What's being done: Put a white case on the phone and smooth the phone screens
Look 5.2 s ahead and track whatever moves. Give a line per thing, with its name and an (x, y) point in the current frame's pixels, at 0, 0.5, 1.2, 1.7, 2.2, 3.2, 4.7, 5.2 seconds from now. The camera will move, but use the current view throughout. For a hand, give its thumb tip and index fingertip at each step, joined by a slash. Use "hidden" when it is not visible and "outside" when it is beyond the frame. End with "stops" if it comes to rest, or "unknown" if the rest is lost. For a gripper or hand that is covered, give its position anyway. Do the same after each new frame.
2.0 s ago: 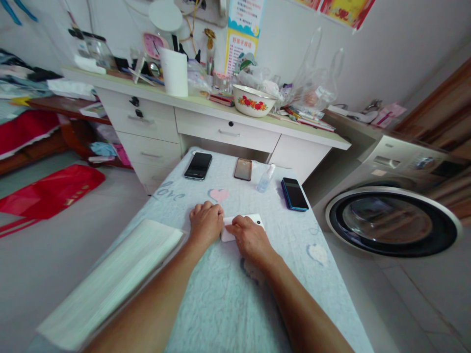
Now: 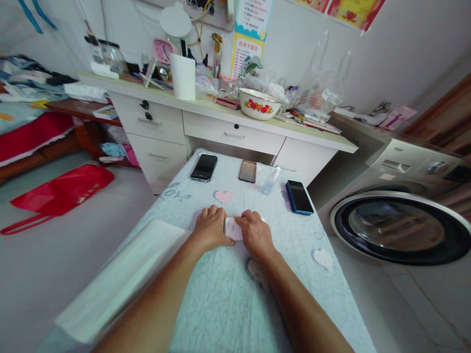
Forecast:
right hand: (240, 226)/(234, 221) (234, 226)/(229, 223) (230, 232)/(226, 228) (233, 227)/(228, 223) (241, 227)/(235, 224) (241, 227)/(236, 227) (238, 230)/(234, 230) (241, 226)/(236, 226)

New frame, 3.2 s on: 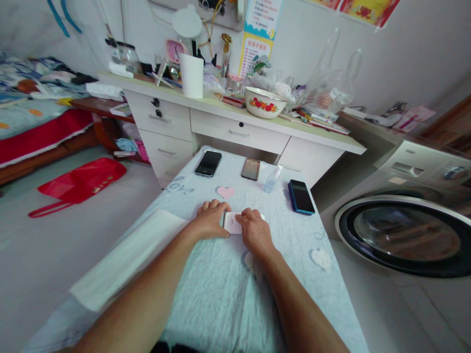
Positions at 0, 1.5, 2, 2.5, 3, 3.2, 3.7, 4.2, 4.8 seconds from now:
right hand: (240, 222)/(236, 222) (237, 224)/(233, 224) (240, 220)/(236, 220) (233, 228)/(228, 228) (232, 218)/(228, 217) (231, 215)/(227, 216) (230, 228)/(226, 229) (231, 214)/(227, 215) (237, 217)/(233, 217)

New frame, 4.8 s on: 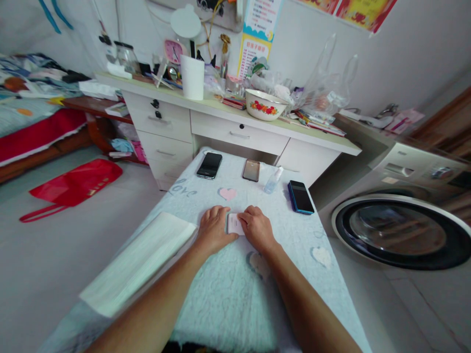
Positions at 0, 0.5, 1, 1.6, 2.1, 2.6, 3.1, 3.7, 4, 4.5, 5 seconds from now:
right hand: (241, 218)/(237, 218) (241, 225)/(237, 223) (241, 228)/(236, 227) (247, 222)/(242, 222) (244, 225)/(238, 225) (255, 218)/(251, 221) (238, 227)/(235, 226) (258, 217)/(254, 218) (267, 217)/(262, 219) (265, 220)/(260, 222) (261, 224)/(256, 226)

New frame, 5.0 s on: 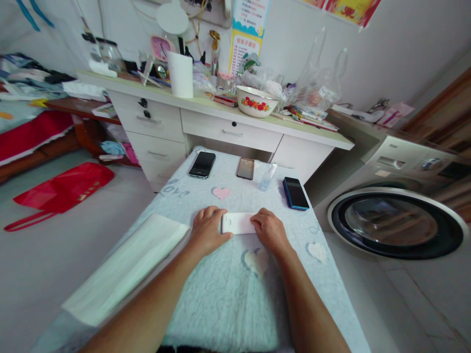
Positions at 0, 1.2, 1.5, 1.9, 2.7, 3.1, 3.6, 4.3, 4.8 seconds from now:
right hand: (255, 222)/(250, 224) (257, 231)/(250, 234) (262, 225)/(256, 228) (261, 216)/(257, 217) (265, 227)/(258, 229) (260, 217)/(257, 218) (265, 214)/(260, 215) (264, 218)/(261, 220) (261, 212)/(256, 214)

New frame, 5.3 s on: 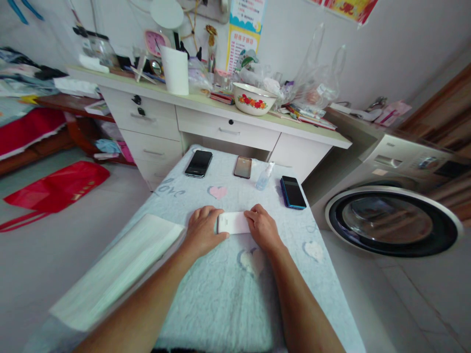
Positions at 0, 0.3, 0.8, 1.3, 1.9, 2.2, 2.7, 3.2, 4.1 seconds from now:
left hand: (225, 233)/(223, 213) (225, 233)/(223, 213) (225, 233)/(223, 214) (225, 233)/(223, 213) (225, 233)/(223, 213) (225, 233)/(223, 213) (226, 234)/(223, 214) (226, 233)/(220, 206) (225, 233)/(213, 205)
right hand: (249, 217)/(243, 218) (251, 215)/(246, 215) (252, 215)/(248, 216) (252, 215)/(249, 215) (248, 216)/(244, 217) (258, 211)/(254, 213) (251, 212)/(247, 216) (235, 211)/(234, 216) (230, 213)/(226, 214)

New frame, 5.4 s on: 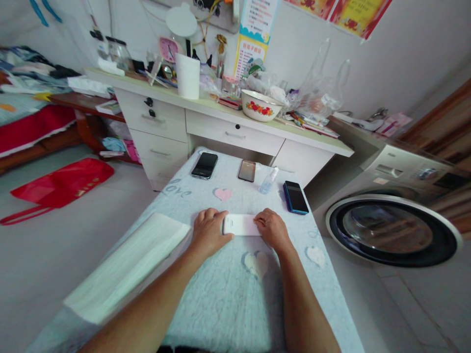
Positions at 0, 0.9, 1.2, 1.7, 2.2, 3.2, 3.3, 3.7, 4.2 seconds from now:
left hand: (231, 235)/(227, 214) (227, 235)/(223, 207) (228, 234)/(222, 207) (227, 235)/(222, 209) (228, 235)/(223, 209) (228, 236)/(226, 214) (228, 236)/(226, 215) (219, 235)/(226, 214) (216, 227)/(226, 214)
right hand: (259, 221)/(254, 222) (237, 217)/(232, 217) (230, 220)/(224, 217) (230, 225)/(223, 227) (234, 215)/(230, 214) (234, 224)/(229, 225) (236, 220)/(231, 220) (232, 221)/(228, 224) (228, 234)/(223, 237)

